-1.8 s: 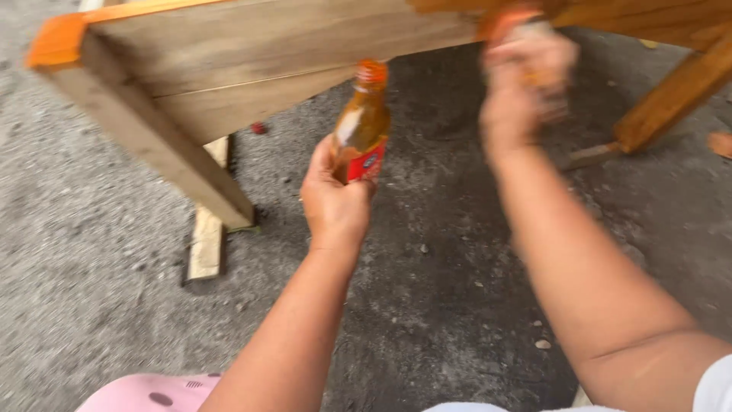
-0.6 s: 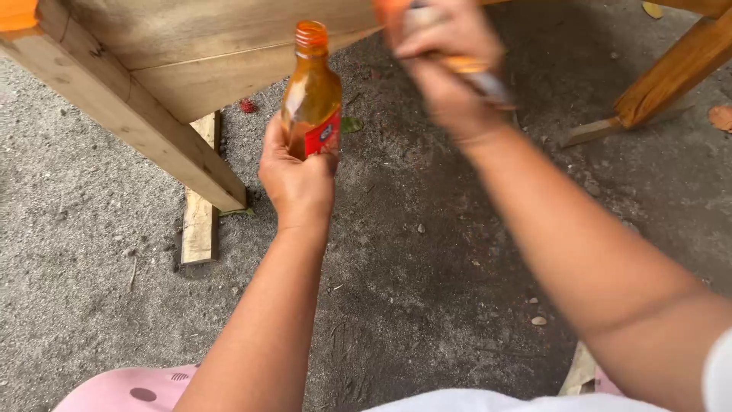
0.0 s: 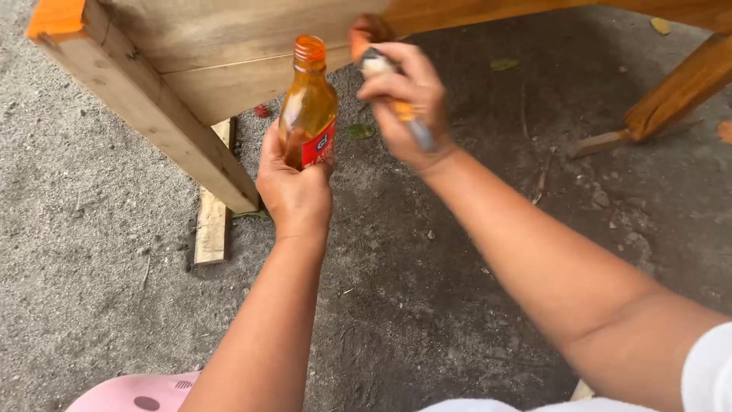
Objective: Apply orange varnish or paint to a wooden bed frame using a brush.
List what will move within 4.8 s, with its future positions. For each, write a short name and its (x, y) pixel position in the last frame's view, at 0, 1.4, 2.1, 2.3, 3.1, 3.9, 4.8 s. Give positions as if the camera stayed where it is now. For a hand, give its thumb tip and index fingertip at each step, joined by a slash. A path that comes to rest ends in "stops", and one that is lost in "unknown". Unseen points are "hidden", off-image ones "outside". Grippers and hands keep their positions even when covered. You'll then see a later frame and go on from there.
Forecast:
open varnish bottle with red label: (308, 114) (300, 111) (224, 114) (222, 113) (191, 123) (182, 111) (251, 156)
wide paintbrush with orange bristles: (389, 87) (462, 37) (254, 34) (394, 24) (248, 28) (264, 58) (350, 103)
left hand: (334, 155)/(301, 111) (324, 156)/(288, 111) (267, 149)/(219, 115) (262, 157)/(208, 118) (234, 160)/(179, 125) (227, 156)/(172, 118) (231, 195)/(226, 161)
right hand: (376, 85)/(370, 88) outside/(457, 21) (230, 37)/(218, 34) (358, 21)/(356, 8) (218, 34)/(217, 21) (242, 65)/(243, 53) (332, 118)/(335, 105)

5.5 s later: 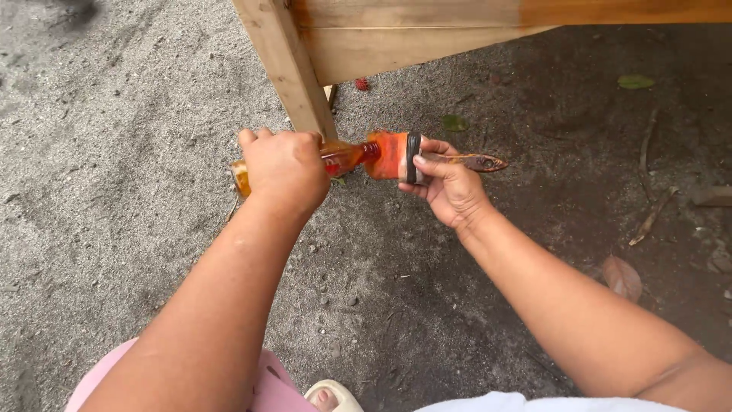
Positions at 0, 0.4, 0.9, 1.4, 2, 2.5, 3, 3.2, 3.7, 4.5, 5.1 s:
open varnish bottle with red label: (320, 161) (318, 165) (320, 167) (312, 141) (233, 94) (233, 86) (292, 77) (336, 78) (338, 78) (335, 80) (357, 98)
wide paintbrush with orange bristles: (427, 159) (428, 164) (427, 162) (410, 88) (342, 77) (338, 68) (429, 50) (451, 27) outside outside outside
left hand: (310, 165)/(316, 160) (312, 170)/(313, 164) (317, 173)/(317, 165) (311, 167)/(303, 133) (262, 129)/(230, 79) (258, 126)/(229, 79) (314, 121)/(287, 70) (351, 122)/(330, 73) (356, 124)/(336, 76) (356, 123)/(334, 79) (370, 137)/(354, 98)
right hand: (418, 159)/(425, 145) (423, 161)/(430, 148) (423, 159)/(429, 147) (401, 88)/(408, 70) (322, 68)/(326, 60) (320, 80)/(323, 67) (402, 49)/(414, 35) (427, 34)/(436, 23) outside outside (437, 8)/outside

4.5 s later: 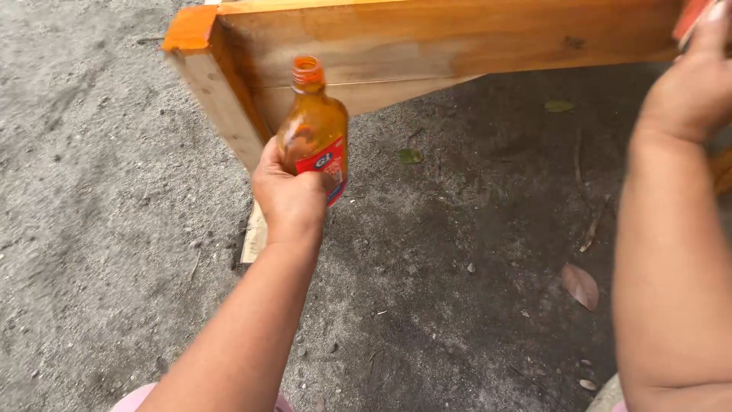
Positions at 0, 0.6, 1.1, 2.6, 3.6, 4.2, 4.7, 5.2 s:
open varnish bottle with red label: (313, 134) (335, 149) (315, 159) (360, 141) outside outside outside outside
wide paintbrush with orange bristles: (698, 16) (423, 63) (352, 91) (499, 102) (712, 115) outside outside outside
left hand: (335, 171)/(312, 133) (350, 184)/(332, 149) (336, 194)/(316, 153) (373, 179)/(357, 132) outside outside outside outside
right hand: (695, 17)/(682, 17) (401, 72)/(416, 64) (340, 93)/(344, 91) (472, 101)/(486, 100) (690, 91)/(685, 93) outside outside outside

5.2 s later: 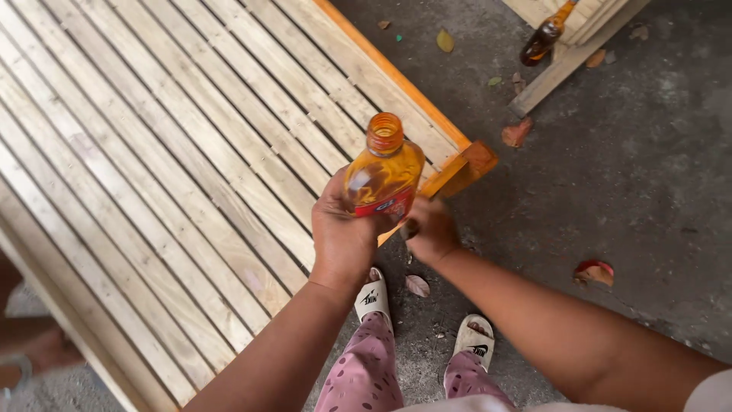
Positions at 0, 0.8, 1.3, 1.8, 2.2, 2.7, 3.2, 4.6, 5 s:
open varnish bottle with red label: (383, 179) (385, 180) (376, 175) (376, 173) (369, 172) (331, 297) outside (279, 405) (298, 386)
wide paintbrush with orange bristles: (409, 227) (491, 138) (457, 181) (383, 248) (441, 181) (357, 269) (255, 376) (304, 380) (323, 373)
left hand: (396, 214)/(382, 169) (396, 217)/(387, 173) (391, 209)/(378, 165) (385, 209)/(373, 161) (381, 213)/(368, 164) (356, 331)/(319, 286) outside outside/(273, 404) (302, 401)/(289, 390)
right hand: (408, 213)/(409, 215) (472, 145)/(472, 145) (445, 181)/(444, 179) (381, 247)/(380, 248) (439, 185)/(433, 181) (352, 280)/(352, 267) (239, 379)/(233, 365) (299, 386)/(297, 379) (322, 376)/(320, 371)

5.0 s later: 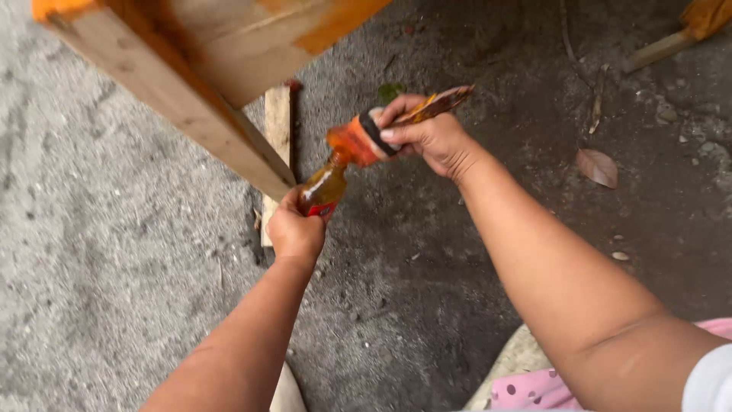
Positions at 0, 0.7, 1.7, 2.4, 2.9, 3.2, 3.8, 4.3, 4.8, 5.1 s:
open varnish bottle with red label: (324, 189) (299, 198) (306, 198) (308, 200) (316, 201) (316, 193) (272, 202) (273, 202) (262, 200) (261, 200)
wide paintbrush with orange bristles: (393, 126) (395, 169) (402, 173) (401, 173) (404, 162) (389, 131) (351, 160) (336, 147) outside (320, 63)
left hand: (318, 215)/(307, 188) (308, 202)/(296, 192) (310, 203)/(303, 192) (315, 204)/(307, 197) (313, 211)/(307, 191) (307, 211)/(300, 181) (281, 229)/(265, 184) (289, 225)/(266, 186) (284, 224)/(253, 187) (280, 224)/(249, 185)
right hand: (389, 130)/(390, 118) (389, 168)/(392, 161) (400, 169)/(399, 160) (399, 169)/(398, 159) (403, 158)/(402, 150) (394, 126)/(391, 118) (340, 156)/(343, 146) (322, 145)/(319, 126) outside (313, 72)/(316, 34)

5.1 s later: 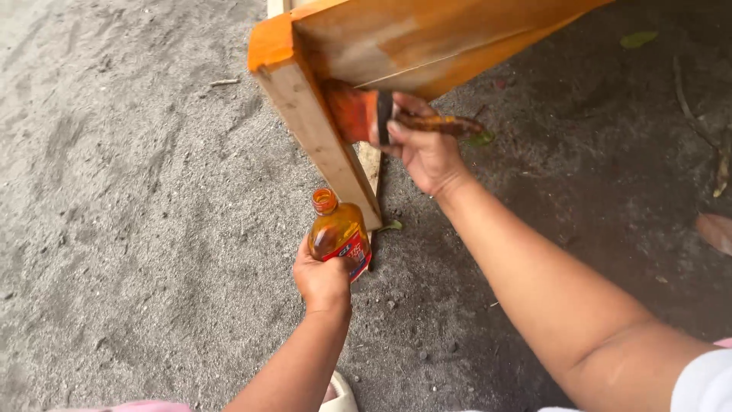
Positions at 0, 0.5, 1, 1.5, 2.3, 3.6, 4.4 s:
open varnish bottle with red label: (339, 236) (339, 236) (338, 232) (336, 231) (342, 233) (353, 228) (349, 215)
wide paintbrush with orange bristles: (395, 118) (372, 101) (391, 154) (376, 52) (403, 202) (384, 152) (387, 170)
left hand: (354, 258)/(329, 223) (355, 256)/(330, 221) (356, 253)/(331, 219) (353, 253)/(330, 216) (360, 255)/(337, 219) (371, 252)/(348, 216) (364, 240)/(343, 207)
right hand: (388, 126)/(392, 96) (361, 114)/(357, 87) (373, 155)/(373, 137) (359, 62)/(359, 41) (392, 204)/(391, 194) (375, 150)/(373, 141) (379, 169)/(380, 161)

